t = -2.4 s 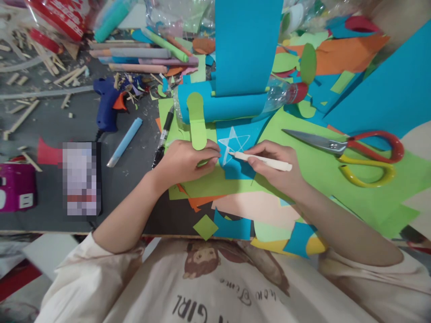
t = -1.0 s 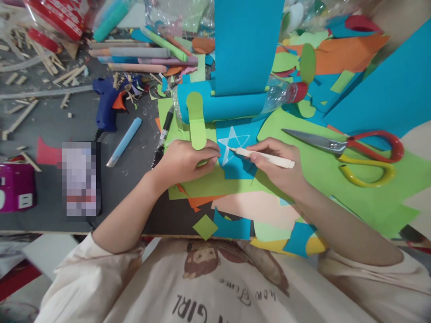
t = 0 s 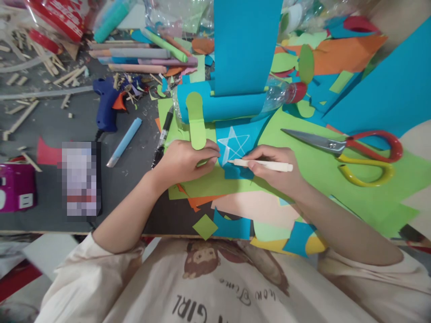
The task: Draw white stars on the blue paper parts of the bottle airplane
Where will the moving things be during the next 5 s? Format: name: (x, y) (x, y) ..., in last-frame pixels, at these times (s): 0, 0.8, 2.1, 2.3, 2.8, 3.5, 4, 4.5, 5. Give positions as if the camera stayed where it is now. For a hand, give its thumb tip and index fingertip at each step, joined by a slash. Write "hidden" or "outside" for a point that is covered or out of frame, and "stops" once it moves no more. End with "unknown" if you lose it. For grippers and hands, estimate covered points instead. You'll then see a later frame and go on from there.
white paint marker: (263, 165) (264, 158) (266, 158) (266, 161) (267, 161) (266, 158) stops
right hand: (243, 163)/(245, 168) (243, 156)/(247, 160) (245, 154)/(248, 160) (245, 156)/(248, 164) (246, 156)/(250, 166) (246, 155)/(249, 160) (246, 154)/(250, 160) stops

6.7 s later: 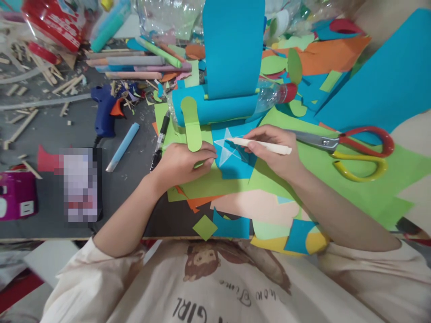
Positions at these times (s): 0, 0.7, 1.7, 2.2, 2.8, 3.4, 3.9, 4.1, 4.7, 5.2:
right hand: (245, 143)/(245, 143) (237, 148)/(239, 152) (243, 140)/(246, 146) (239, 148)/(241, 153) (241, 147)/(244, 154) (244, 141)/(247, 148) (242, 149)/(243, 156) (243, 146)/(245, 153) (243, 143)/(247, 150) (242, 148)/(245, 156)

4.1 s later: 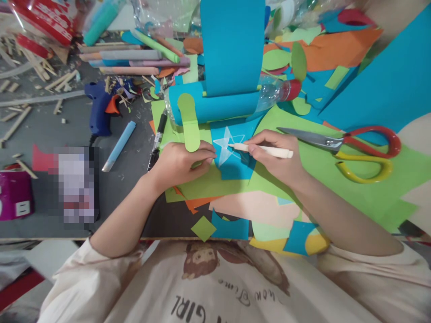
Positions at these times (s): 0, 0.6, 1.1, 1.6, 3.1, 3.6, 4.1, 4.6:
white paint marker: (262, 151) (263, 148) (262, 153) (265, 146) (269, 142) (265, 146) (267, 151) (266, 147)
right hand: (243, 146)/(245, 153) (243, 143)/(247, 150) (242, 149)/(245, 156) (246, 141)/(249, 148) (249, 138)/(244, 138) (241, 144)/(241, 146) (243, 150)/(243, 157) (240, 144)/(241, 148)

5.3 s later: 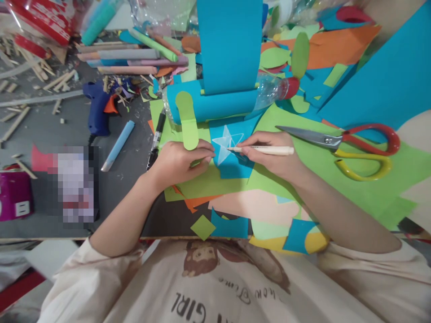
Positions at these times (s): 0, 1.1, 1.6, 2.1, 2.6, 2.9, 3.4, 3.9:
white paint marker: (262, 150) (269, 145) (267, 147) (267, 145) (268, 145) (268, 147) (270, 146) (267, 153)
right hand: (235, 149)/(237, 154) (242, 142)/(244, 149) (243, 144)/(242, 151) (243, 140)/(245, 147) (243, 139)/(246, 148) (244, 141)/(246, 152) (242, 141)/(248, 151) (243, 148)/(245, 157)

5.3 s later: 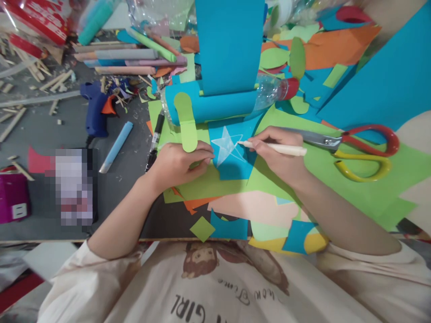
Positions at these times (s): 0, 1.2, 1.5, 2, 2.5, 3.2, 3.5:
white paint marker: (273, 148) (270, 145) (264, 145) (272, 145) (271, 144) (270, 148) (268, 144)
right hand: (248, 140)/(251, 152) (248, 138)/(247, 145) (241, 143)/(239, 147) (246, 138)/(248, 147) (248, 137)/(248, 143) (244, 143)/(246, 152) (243, 139)/(244, 145)

